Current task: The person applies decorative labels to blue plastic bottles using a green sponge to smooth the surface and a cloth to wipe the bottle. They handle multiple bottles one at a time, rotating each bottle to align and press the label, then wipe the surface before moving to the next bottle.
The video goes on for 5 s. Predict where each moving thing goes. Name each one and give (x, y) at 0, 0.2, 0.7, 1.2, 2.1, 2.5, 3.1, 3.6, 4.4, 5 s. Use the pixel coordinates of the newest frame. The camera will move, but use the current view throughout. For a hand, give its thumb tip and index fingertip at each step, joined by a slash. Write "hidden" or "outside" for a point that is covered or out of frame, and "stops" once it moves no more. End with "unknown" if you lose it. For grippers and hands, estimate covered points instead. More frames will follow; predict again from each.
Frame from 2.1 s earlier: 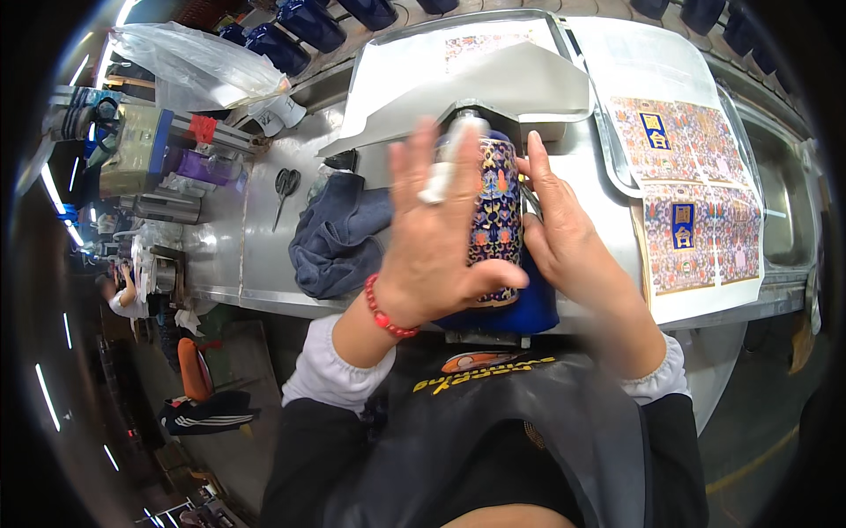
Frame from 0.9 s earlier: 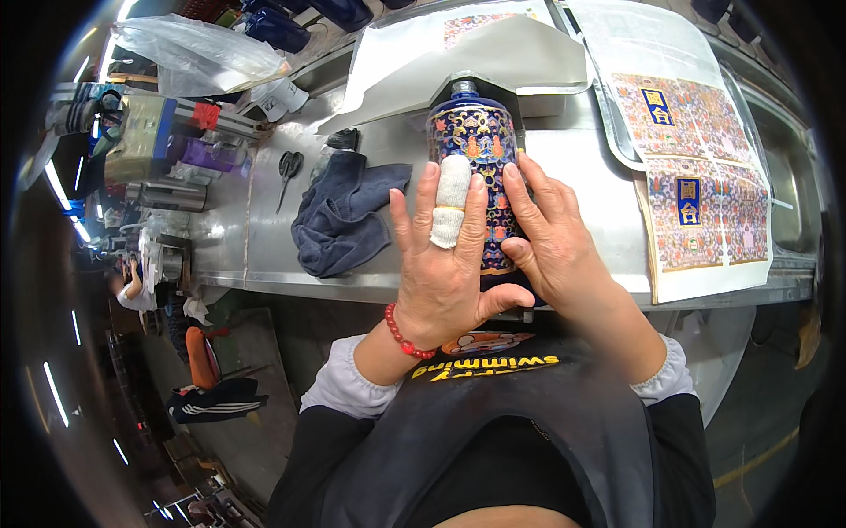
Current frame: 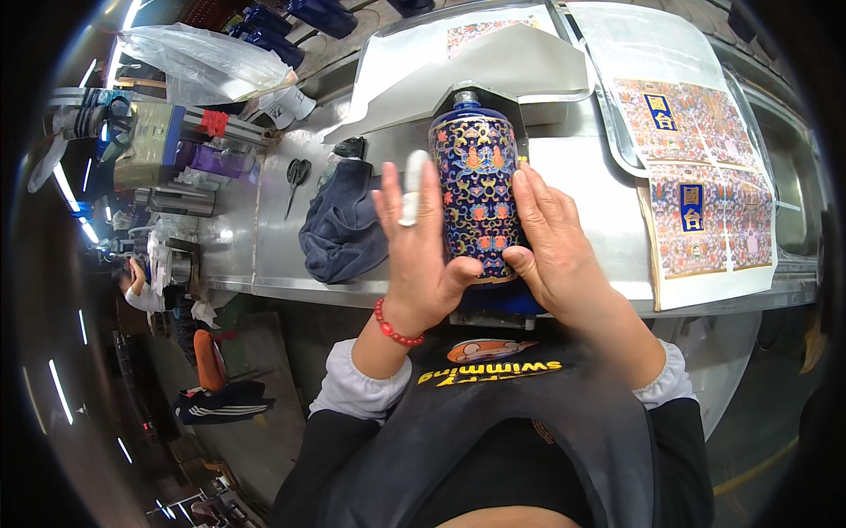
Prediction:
left hand: (497, 285)/(424, 156) (513, 292)/(442, 162) (534, 298)/(491, 159) (527, 296)/(464, 143) (513, 326)/(475, 200) (490, 305)/(461, 176) (480, 252)/(466, 155) (481, 259)/(469, 169) (492, 285)/(461, 157) (494, 319)/(446, 188)
right hand: (505, 252)/(517, 175) (504, 253)/(514, 179) (504, 255)/(513, 179) (506, 250)/(521, 174) (505, 264)/(514, 186) (507, 269)/(515, 188) (511, 265)/(520, 184) (509, 258)/(505, 191) stops

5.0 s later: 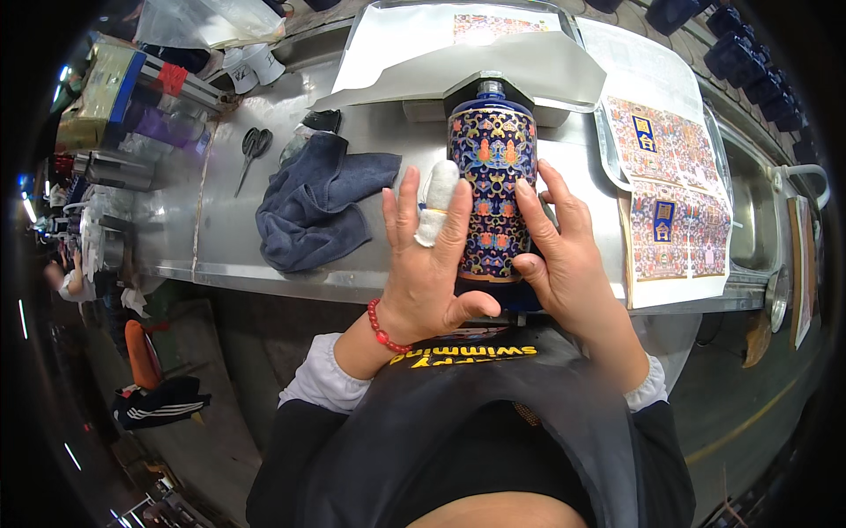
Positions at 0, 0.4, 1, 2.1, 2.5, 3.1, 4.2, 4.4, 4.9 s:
flat green scraper: hidden hidden (531, 165) (544, 251) (542, 252) hidden hidden hidden hidden
left hand: (506, 317)/(461, 177) (516, 310)/(477, 183) (511, 310)/(465, 181) (495, 346)/(490, 253) (503, 334)/(495, 238) (501, 320)/(500, 251) (463, 265)/(432, 193) (462, 262)/(432, 189) (467, 269)/(430, 189)
right hand: (510, 257)/(515, 188) (511, 244)/(511, 181) (539, 190)/(536, 170) (545, 239)/(541, 230) (542, 237)/(538, 226) (550, 250)/(536, 217) (489, 255)/(485, 201) (488, 248)/(487, 193) (485, 247)/(485, 190)

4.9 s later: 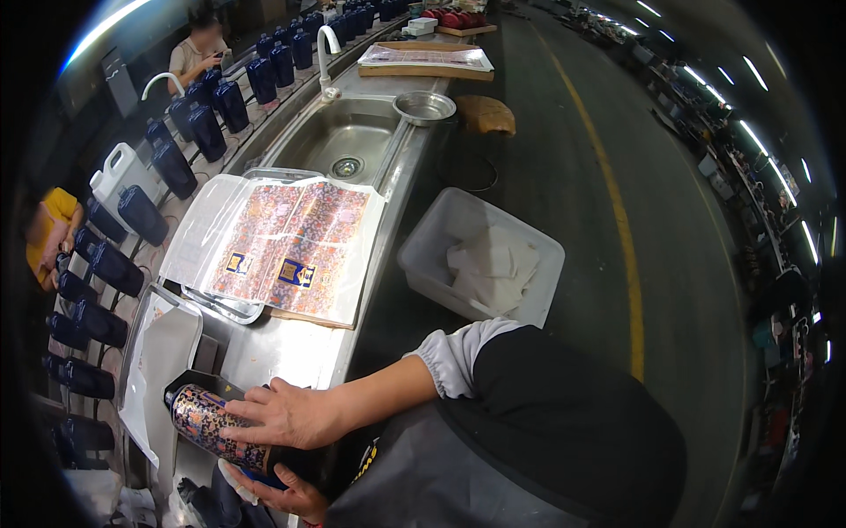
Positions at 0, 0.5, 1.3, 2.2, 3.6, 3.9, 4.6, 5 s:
blue bottle with ornate patterned label: (218, 425) (218, 425) (227, 432) (234, 436) (226, 426) (224, 427) (222, 430) (218, 431)
flat green scraper: hidden hidden hidden hidden (290, 391) (273, 428) (257, 401) (250, 390)
left hand: (275, 464)/(223, 463) (282, 460)/(230, 462) (305, 449)/(248, 455) (289, 472)/(260, 460) (308, 462)/(278, 450) (309, 471)/(273, 466) (299, 465)/(250, 455) (281, 453)/(245, 434)
right hand: (274, 442)/(230, 431) (288, 439)/(244, 426) (300, 409)/(251, 422) (301, 402)/(257, 426) (295, 396)/(257, 395) (280, 425)/(258, 425) (241, 397)/(236, 391) (241, 388)/(224, 373)

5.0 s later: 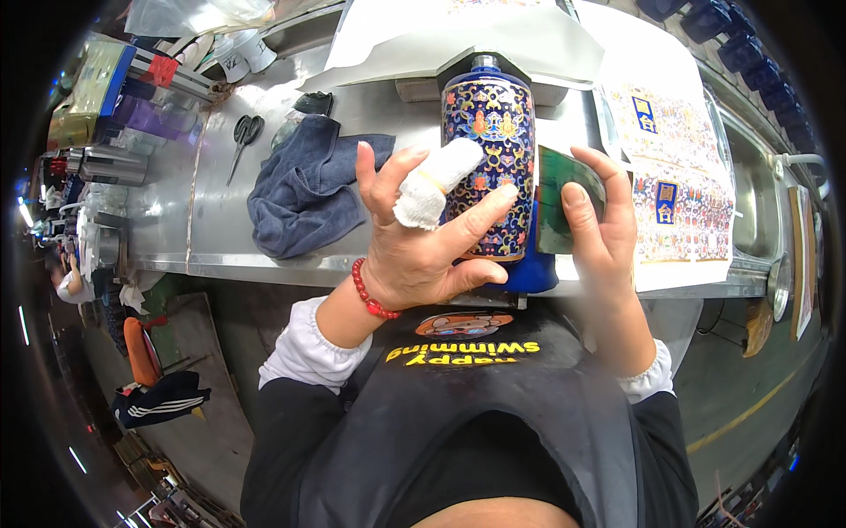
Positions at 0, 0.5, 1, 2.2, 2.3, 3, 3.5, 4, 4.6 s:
flat green scraper: (566, 198) (551, 193) (551, 184) (576, 183) (553, 198) (576, 170) (566, 170) (562, 151) (545, 103)
left hand: (509, 279)/(498, 200) (493, 255)/(470, 177) (490, 257)/(463, 179) (505, 292)/(461, 172) (506, 292)/(461, 173) (516, 251)/(529, 158) (516, 266)/(529, 188) (519, 236)/(524, 166) (490, 282)/(441, 186)
right hand: (566, 185)/(570, 151) (536, 224)/(505, 179) (537, 217)/(506, 167) (561, 201)/(564, 154) (552, 205)/(545, 176) (575, 138)/(576, 136) (554, 178)/(561, 158) (557, 163)/(559, 141) (530, 135)/(523, 98)

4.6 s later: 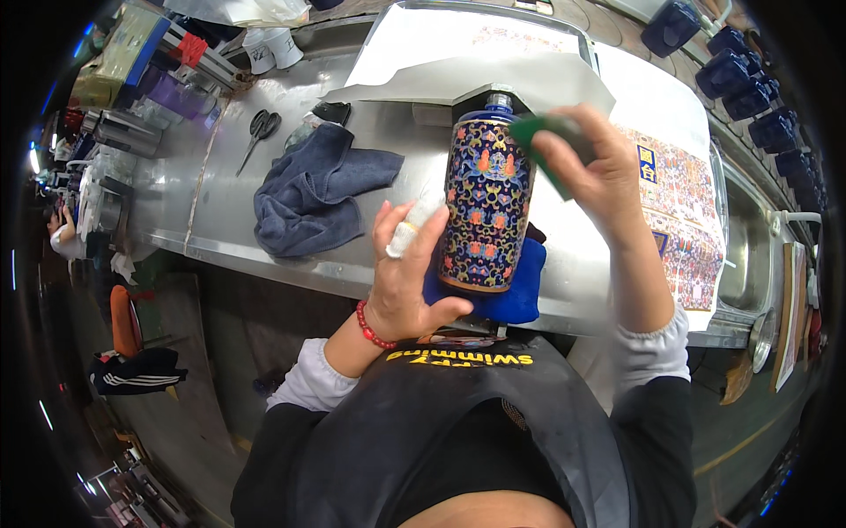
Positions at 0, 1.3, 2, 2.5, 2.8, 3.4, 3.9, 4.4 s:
flat green scraper: (550, 149) (566, 162) (496, 282) (536, 270) (533, 269) (536, 273) (524, 279) (492, 319)
left hand: (475, 308)/(442, 213) (480, 289)/(434, 194) (477, 285)/(446, 192) (470, 324)/(468, 280) (455, 322)/(464, 279) (469, 310)/(483, 297) (465, 275)/(445, 198) (476, 276)/(453, 189)
right hand: (531, 177)/(530, 142) (542, 173)/(549, 152) (516, 286)/(499, 279) (534, 262)/(532, 252) (532, 257)/(530, 249) (534, 257)/(530, 247) (526, 278)/(522, 256) (516, 321)/(503, 309)

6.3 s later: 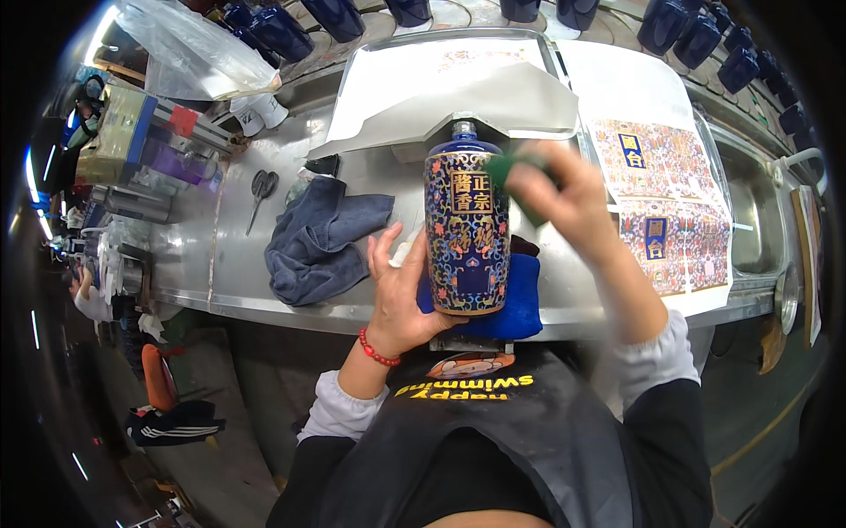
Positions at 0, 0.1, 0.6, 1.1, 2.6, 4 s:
flat green scraper: (518, 182) (494, 204) (528, 230) (568, 223) (525, 185) (529, 191)
left hand: (472, 317)/(428, 230) (473, 318)/(428, 229) (455, 314)/(435, 196) (492, 231)/(501, 165) (442, 196)/(426, 155) (494, 268)/(502, 201)
right hand: (504, 185)/(504, 163) (514, 210)/(505, 184) (531, 240)/(526, 216) (561, 232)/(568, 218) (518, 221)/(493, 185) (547, 226)/(529, 187)

